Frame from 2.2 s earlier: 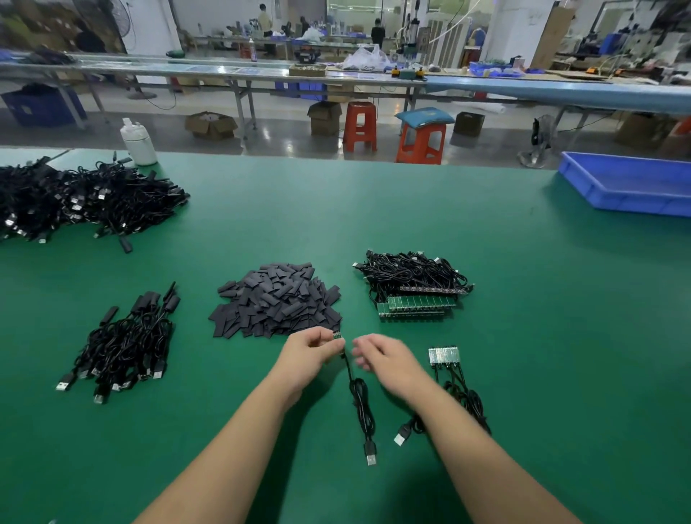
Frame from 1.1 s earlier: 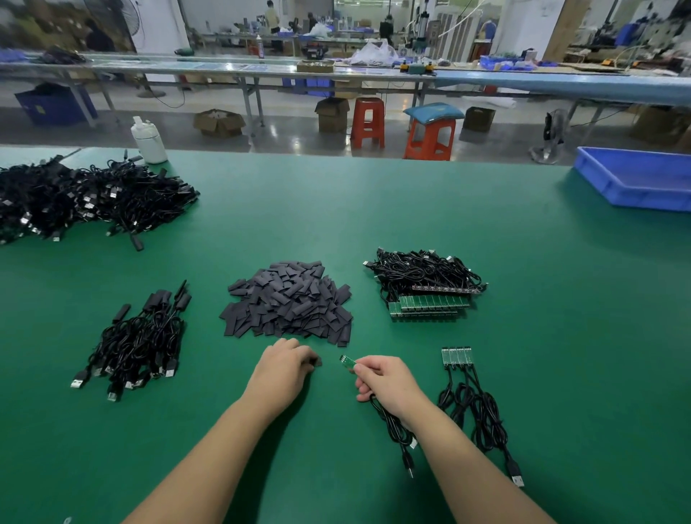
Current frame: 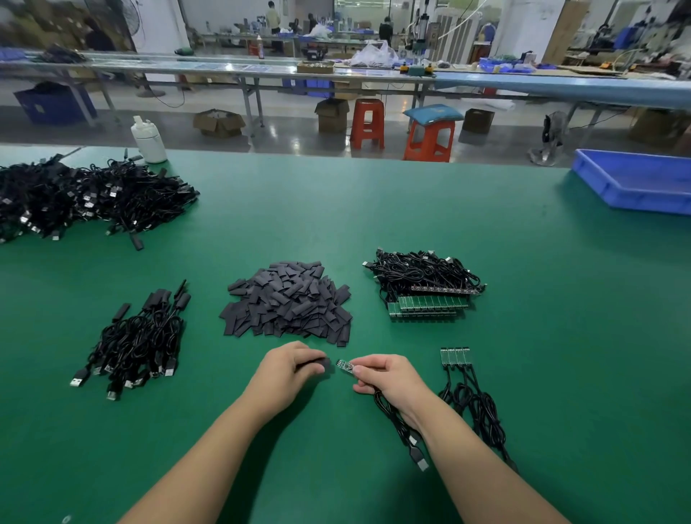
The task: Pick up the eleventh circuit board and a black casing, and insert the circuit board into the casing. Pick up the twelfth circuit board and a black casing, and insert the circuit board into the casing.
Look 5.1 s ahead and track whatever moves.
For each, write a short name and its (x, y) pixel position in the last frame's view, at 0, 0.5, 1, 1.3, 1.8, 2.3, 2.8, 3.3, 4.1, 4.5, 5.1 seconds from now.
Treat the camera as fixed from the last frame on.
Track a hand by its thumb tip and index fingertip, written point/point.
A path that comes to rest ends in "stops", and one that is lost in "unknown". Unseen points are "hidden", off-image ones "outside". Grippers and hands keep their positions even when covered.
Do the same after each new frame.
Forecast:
small green circuit board with black USB cable: (387, 408) (390, 409) (389, 412) (388, 413) (386, 415) (386, 416) (385, 417) (384, 417) (377, 420) (373, 372) (173, 315)
small flat black casing: (323, 365) (330, 367) (342, 373) (343, 374) (343, 372) (344, 374) (346, 374) (350, 373) (348, 373) (384, 315) (191, 276)
left hand: (320, 365)/(324, 355) (332, 373)/(338, 359) (342, 374)/(349, 365) (347, 373)/(354, 364) (342, 372)/(347, 368) (344, 373)/(351, 365) (345, 371)/(352, 367) (343, 378)/(345, 367) (332, 377)/(348, 362) (375, 388)/(371, 385) (174, 324)/(176, 321)
right hand: (354, 371)/(349, 366) (354, 371)/(351, 367) (351, 376)/(347, 372) (351, 378)/(349, 372) (354, 374)/(345, 375) (354, 377)/(344, 378) (354, 376)/(341, 380) (357, 374)/(341, 374) (350, 372)/(346, 388) (383, 330)/(372, 332) (452, 355)/(478, 348)

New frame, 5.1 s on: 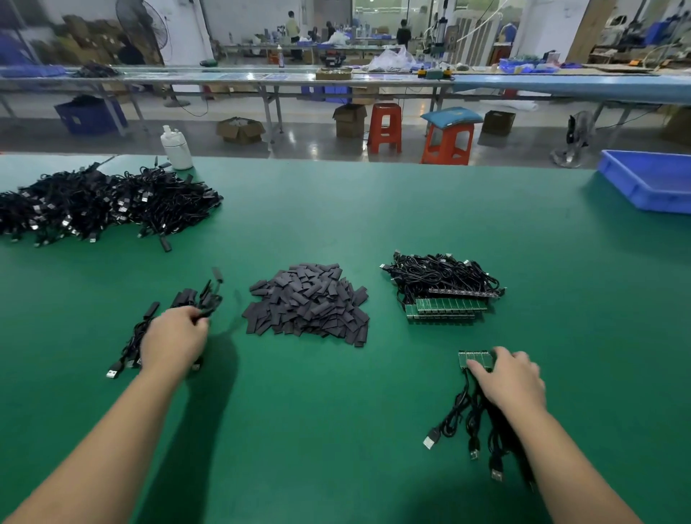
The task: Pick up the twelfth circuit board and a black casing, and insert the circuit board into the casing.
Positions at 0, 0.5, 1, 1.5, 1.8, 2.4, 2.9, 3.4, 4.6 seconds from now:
small green circuit board with black USB cable: (457, 405) (442, 400) (387, 393) (390, 397) (381, 396) (348, 371) (350, 370) (364, 396) (396, 411)
strip of joined circuit boards with black USB cables: (487, 413) (466, 401) (416, 394) (423, 400) (430, 399) (460, 394) (456, 402) (467, 395) (467, 395)
left hand: (200, 321)/(202, 319) (215, 326)/(210, 309) (393, 343)/(401, 339) (394, 343)/(401, 355) (377, 339)/(386, 352) (350, 351)/(353, 364) (350, 349)/(357, 359) (369, 343)/(367, 349) (332, 327)/(339, 323)
right hand: (470, 358)/(497, 352) (446, 344)/(457, 342) (399, 342)/(395, 339) (399, 334)/(400, 345) (413, 330)/(418, 346) (448, 340)/(442, 324) (401, 387)/(434, 400) (364, 348)/(359, 342) (366, 368)/(360, 362)

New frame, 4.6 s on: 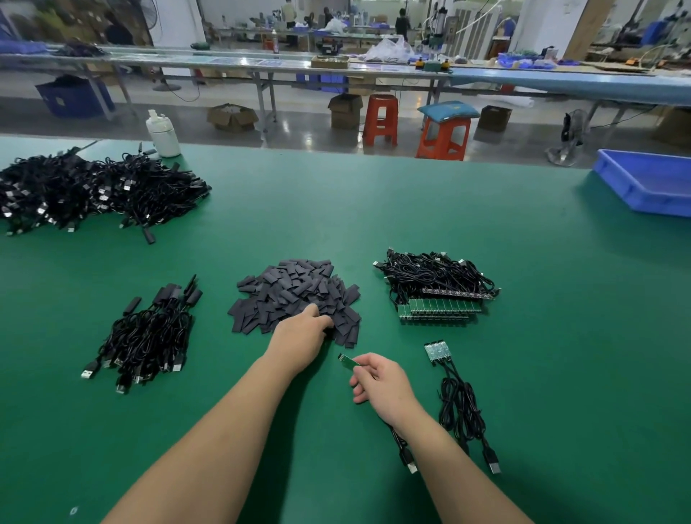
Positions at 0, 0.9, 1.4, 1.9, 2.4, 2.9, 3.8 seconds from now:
small flat black casing: (325, 325) (312, 371) (316, 374) (330, 379) stops
left hand: (321, 327)/(330, 322) (312, 373)/(314, 361) (314, 378)/(321, 364) (328, 384)/(336, 370) (325, 381)/(332, 366) (327, 380)/(331, 365) (329, 385)/(334, 370)

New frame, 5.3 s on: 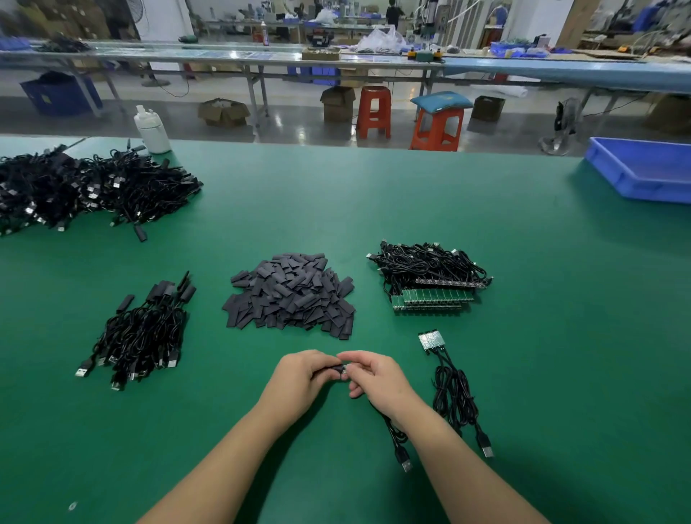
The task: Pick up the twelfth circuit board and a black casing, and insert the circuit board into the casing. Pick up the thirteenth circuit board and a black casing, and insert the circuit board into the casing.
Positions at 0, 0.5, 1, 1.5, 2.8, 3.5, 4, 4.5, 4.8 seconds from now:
small green circuit board with black USB cable: (388, 419) (390, 421) (391, 422) (391, 423) (337, 369) (179, 318) (178, 326) stops
strip of joined circuit boards with black USB cables: (453, 389) (453, 389) (453, 389) (453, 389) (453, 389) (453, 389) (453, 389) (453, 389) (437, 397)
small flat black casing: (337, 370) (340, 371) (345, 369) (348, 370) (347, 329) (188, 291) hidden hidden hidden
left hand: (338, 372)/(343, 363) (339, 374)/(347, 365) (343, 369)/(344, 365) (341, 376)/(350, 351) (337, 360)/(337, 363) (184, 320)/(176, 307) (180, 343)/(201, 306) (340, 355)/(344, 331) (347, 371)/(355, 354)
right hand: (349, 369)/(337, 357) (350, 368)/(338, 350) (352, 367)/(337, 349) (353, 366)/(344, 341) (382, 340)/(377, 337) (372, 353)/(368, 347) (371, 354)/(368, 347) (372, 345)/(371, 348) (415, 318)/(418, 315)

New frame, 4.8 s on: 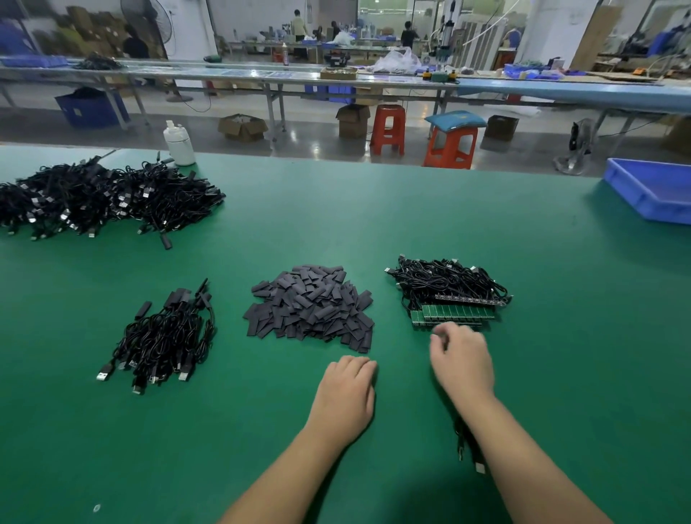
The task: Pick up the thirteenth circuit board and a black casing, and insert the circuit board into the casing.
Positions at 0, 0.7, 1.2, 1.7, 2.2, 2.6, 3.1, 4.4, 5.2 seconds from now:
small green circuit board with black USB cable: hidden (423, 432) (423, 437) (420, 437) (420, 443) (419, 442) (422, 433) (462, 356) (472, 353)
strip of joined circuit boards with black USB cables: (458, 416) (401, 423) (400, 428) (398, 426) (398, 432) (398, 431) (395, 422) (426, 403) (452, 399)
left hand: (367, 384)/(374, 368) (381, 358)/(386, 362) (402, 367)/(395, 367) (404, 366)/(397, 364) (405, 370)/(398, 375) (400, 369)/(392, 377) (392, 362)/(387, 371) (405, 372)/(389, 378) (464, 411)/(456, 409)
right hand: (436, 333)/(438, 330) (408, 365)/(405, 364) (405, 367)/(401, 368) (408, 370)/(401, 375) (405, 375)/(404, 376) (403, 374)/(401, 376) (419, 367)/(414, 377) (462, 301)/(444, 297) (463, 292)/(444, 285)

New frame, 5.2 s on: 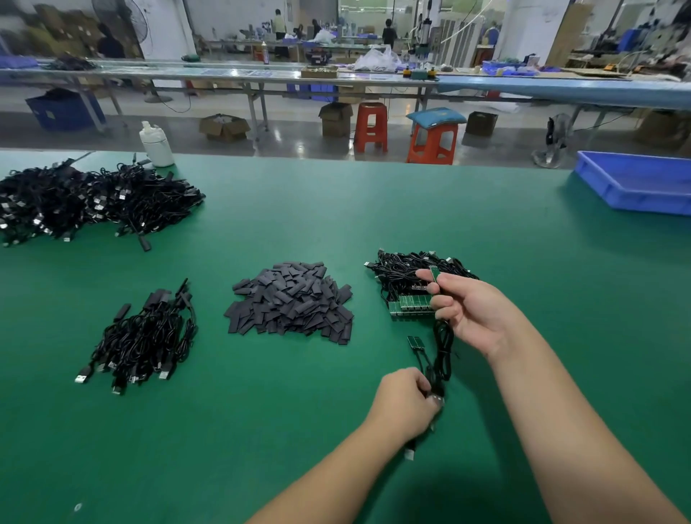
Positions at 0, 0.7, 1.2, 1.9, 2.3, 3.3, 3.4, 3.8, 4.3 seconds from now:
small green circuit board with black USB cable: (443, 338) (413, 349) (397, 385) (385, 406) (384, 413) stops
strip of joined circuit boards with black USB cables: (426, 384) (451, 386) stops
small flat black casing: hidden hidden hidden hidden hidden (280, 311) (280, 306) (309, 359) (305, 361)
left hand: (438, 394)/(431, 393) (417, 419)/(431, 408) (339, 369)/(352, 374) (337, 328)/(340, 332) (278, 314)/(277, 313) (282, 311)/(279, 315) (280, 308)/(277, 312) (298, 365)/(316, 353) (299, 360)/(306, 356)
right hand: (433, 280)/(415, 275) (410, 296)/(397, 288) (380, 330)/(372, 319) (354, 361)/(350, 354) (355, 370)/(350, 360) (353, 371)/(346, 363) (354, 371)/(346, 361) (356, 368)/(346, 358) (356, 369)/(344, 368)

